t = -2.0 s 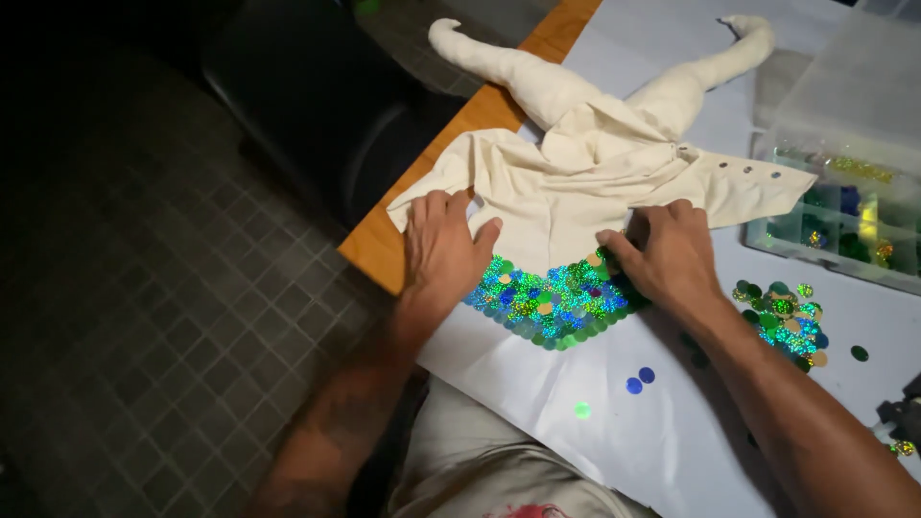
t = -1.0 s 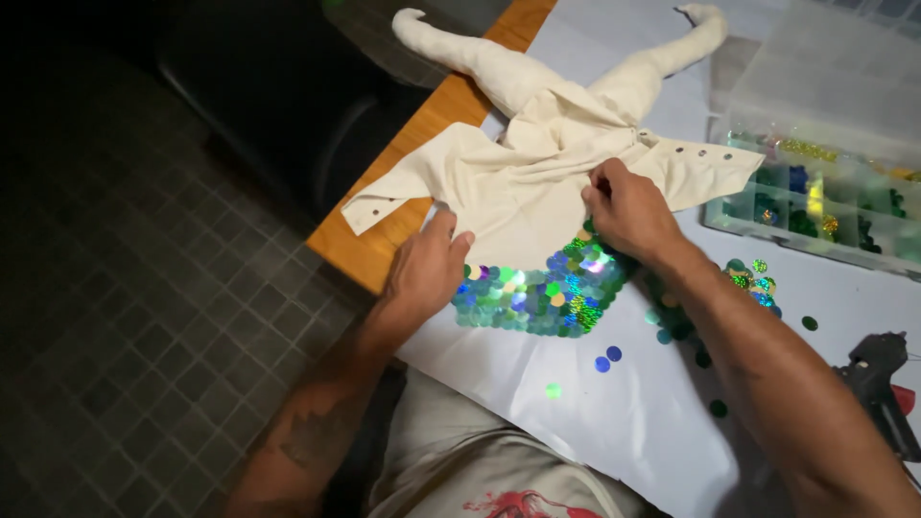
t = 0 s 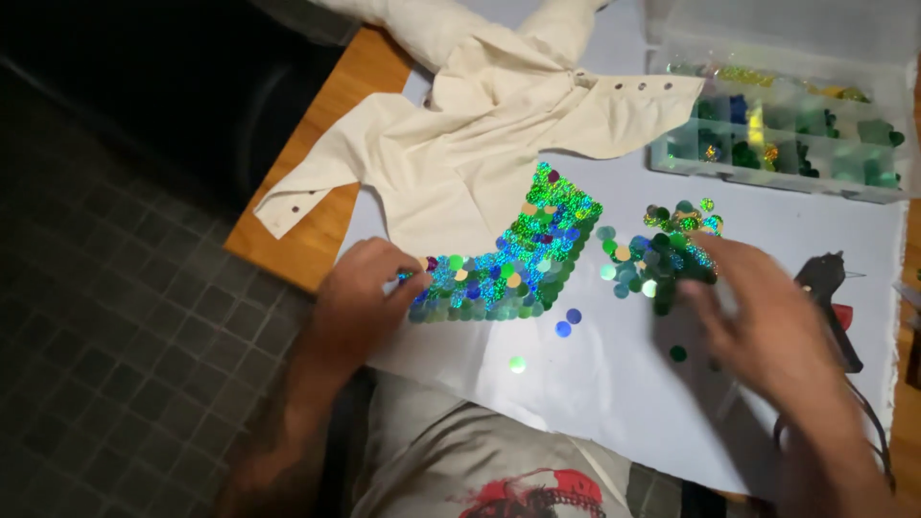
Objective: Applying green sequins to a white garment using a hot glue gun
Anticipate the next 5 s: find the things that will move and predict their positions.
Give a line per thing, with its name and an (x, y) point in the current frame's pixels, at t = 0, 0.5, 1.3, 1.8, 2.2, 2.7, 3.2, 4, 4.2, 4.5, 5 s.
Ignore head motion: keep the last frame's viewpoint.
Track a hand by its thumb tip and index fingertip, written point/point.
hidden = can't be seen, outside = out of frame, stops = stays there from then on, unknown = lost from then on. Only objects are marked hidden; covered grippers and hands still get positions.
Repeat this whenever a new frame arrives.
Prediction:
black hot glue gun: (820, 285) (814, 300) (718, 299) (562, 257) (552, 245) (537, 246) (539, 241) (550, 236) stops
left hand: (423, 271)/(414, 275) (436, 291)/(428, 295) (637, 433)/(657, 388) (675, 306)/(689, 290) (596, 375)/(582, 322) (545, 404)/(515, 322) (548, 387)/(517, 324) (540, 378)/(517, 323) stops
right hand: (697, 292)/(700, 240) (818, 364)/(842, 315) (716, 342)/(715, 311) (563, 293)/(591, 290) (544, 256)/(587, 291) (531, 255)/(566, 280) (536, 252)/(584, 281) (548, 249)/(598, 275) (548, 247)/(593, 275) (543, 247)/(593, 276) (537, 242)/(579, 278)

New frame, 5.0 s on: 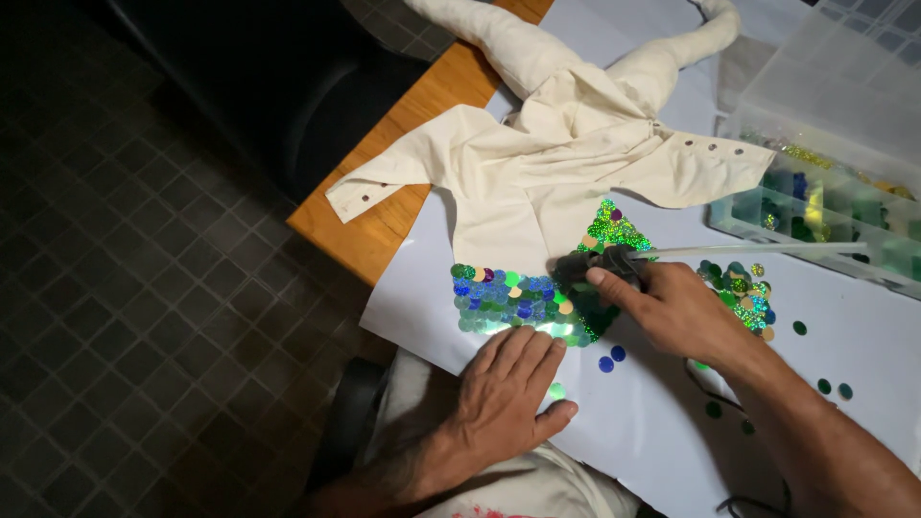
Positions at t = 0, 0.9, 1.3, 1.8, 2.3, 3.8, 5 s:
black hot glue gun: (607, 266) (603, 263) (585, 262) (604, 263) (607, 265) (840, 388) (844, 392)
blue sequin: (606, 364) (606, 364) (606, 364) (606, 364) (606, 364) hidden (568, 327)
left hand: (576, 401)/(561, 343) (574, 399)/(559, 343) (574, 400)/(559, 342) (574, 401)/(560, 343) (574, 401)/(560, 343) (602, 365)/(591, 368) (554, 335)/(566, 314)
right hand: (595, 272)/(626, 315) (583, 273)/(642, 311) (568, 271)/(627, 311) (587, 275)/(650, 317) (588, 278)/(655, 313) (830, 450)/(902, 396) (574, 330)/(575, 328)

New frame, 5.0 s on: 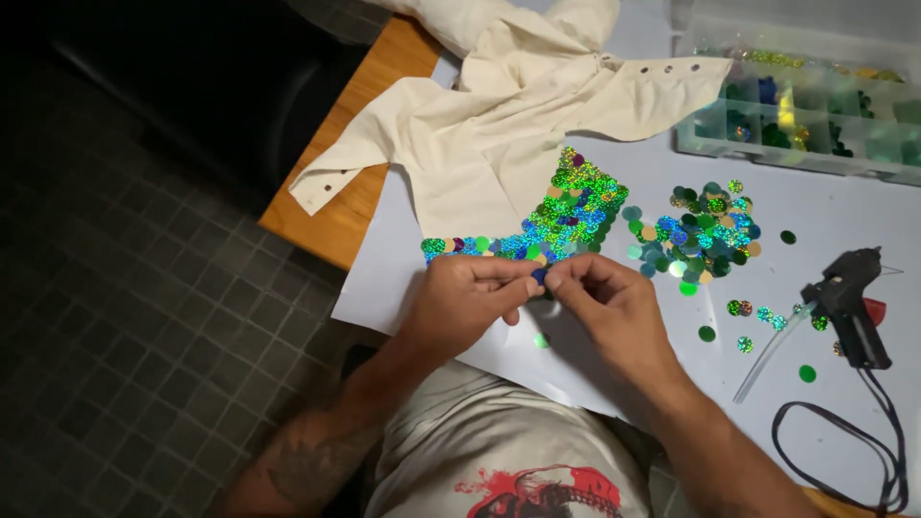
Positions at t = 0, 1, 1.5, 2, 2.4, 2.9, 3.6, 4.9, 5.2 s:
blue sequin: (541, 275) (519, 234) stops
left hand: (529, 285)/(538, 263) (468, 221)/(495, 218) (472, 243)/(508, 237) (472, 253)/(515, 233) (479, 259)/(518, 235) (635, 231)/(635, 224) (607, 212)/(603, 210) (494, 238)/(487, 238) (499, 242)/(490, 235)
right hand: (546, 276)/(547, 274) (528, 233)/(538, 240) (585, 245)/(606, 254) (613, 316)/(621, 318) (616, 319)/(622, 319) (628, 321)/(633, 327) stops

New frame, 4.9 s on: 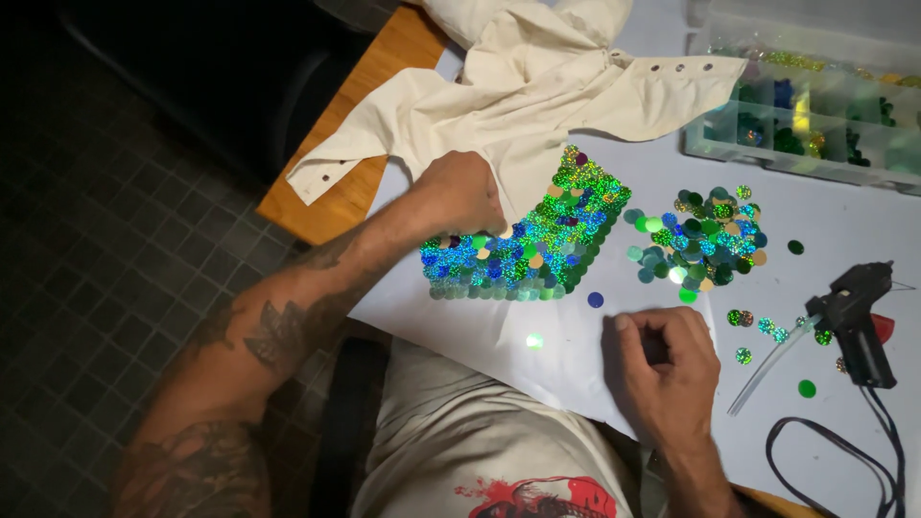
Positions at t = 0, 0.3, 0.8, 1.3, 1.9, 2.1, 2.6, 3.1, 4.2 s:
dark green sequin: hidden hidden hidden hidden hidden (639, 219) (479, 218) (491, 229) hidden
left hand: (494, 233)/(486, 231) (499, 237)/(490, 229) (499, 229)/(493, 220) (592, 155)/(576, 164) (651, 224)/(662, 222) (656, 206)/(656, 208) (480, 216)/(477, 212) (486, 219)/(487, 223) (627, 309)/(637, 314)
right hand: (626, 320)/(629, 328) (625, 321)/(630, 328) (631, 320)/(633, 328) (625, 320)/(627, 323) (611, 306)/(619, 294) (608, 309)/(616, 294) (606, 291)/(608, 288) (712, 284)/(711, 282) (681, 288)/(674, 282)

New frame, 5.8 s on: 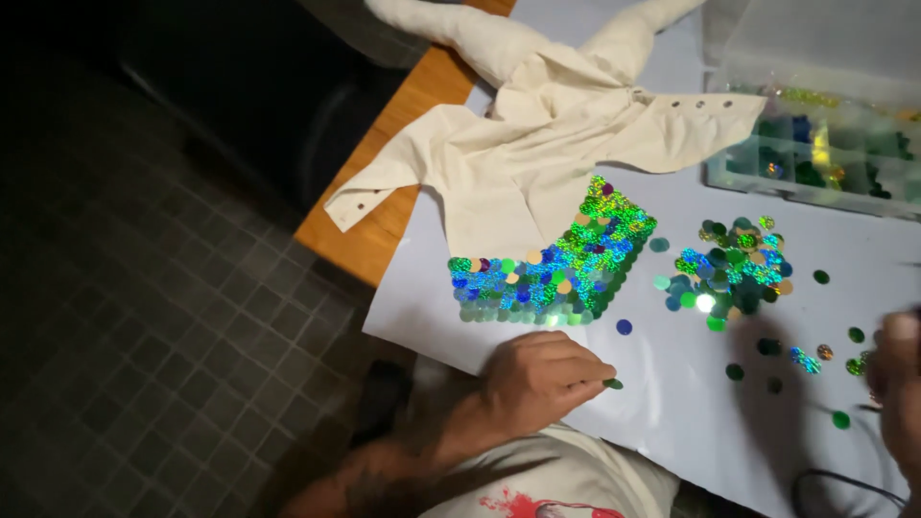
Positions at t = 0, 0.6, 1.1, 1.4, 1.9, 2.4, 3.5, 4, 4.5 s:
black hot glue gun: hidden (576, 240) (543, 241) (545, 242) (552, 243) (563, 244) (834, 286) (903, 342) (898, 351)
green sequin: (613, 383) (582, 368) (578, 366) (576, 364) (576, 365) (578, 364) (553, 340) (540, 300) (559, 297)
left hand: (605, 370)/(608, 374) (573, 365)/(570, 367) (569, 363)/(566, 367) (566, 362)/(564, 366) (568, 363)/(565, 365) (569, 362)/(567, 365) (544, 345)/(547, 352) (527, 308)/(541, 313) (546, 308)/(555, 306)

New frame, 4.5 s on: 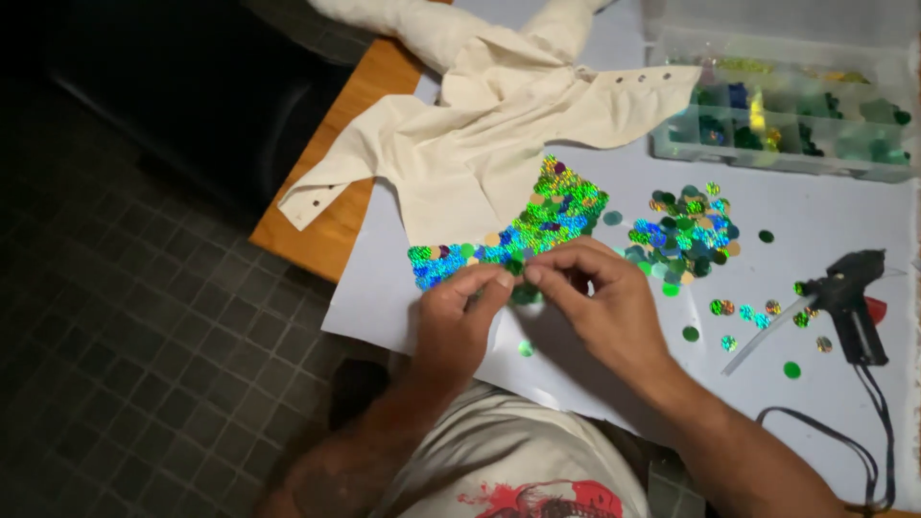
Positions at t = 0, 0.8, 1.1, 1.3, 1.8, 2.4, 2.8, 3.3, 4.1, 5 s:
green sequin: (515, 268) (501, 282) (477, 266) (467, 230) (484, 242) (479, 236) (482, 238) (483, 239) hidden hidden
left hand: (504, 280)/(514, 278) (495, 285)/(497, 292) (480, 275)/(478, 275) (453, 227)/(449, 230) (470, 238)/(466, 237) (467, 241)/(471, 242) (450, 235)/(464, 238) (458, 271)/(473, 250) (463, 273)/(481, 243) (450, 272)/(466, 234)
right hand: (527, 271)/(530, 261) (508, 290)/(513, 288) (513, 282)/(511, 280) (521, 267)/(523, 260) (515, 256)/(512, 247) (484, 243)/(492, 235) (488, 233)/(497, 235) (483, 237)/(493, 235) (674, 203)/(669, 205) (644, 215)/(648, 214)

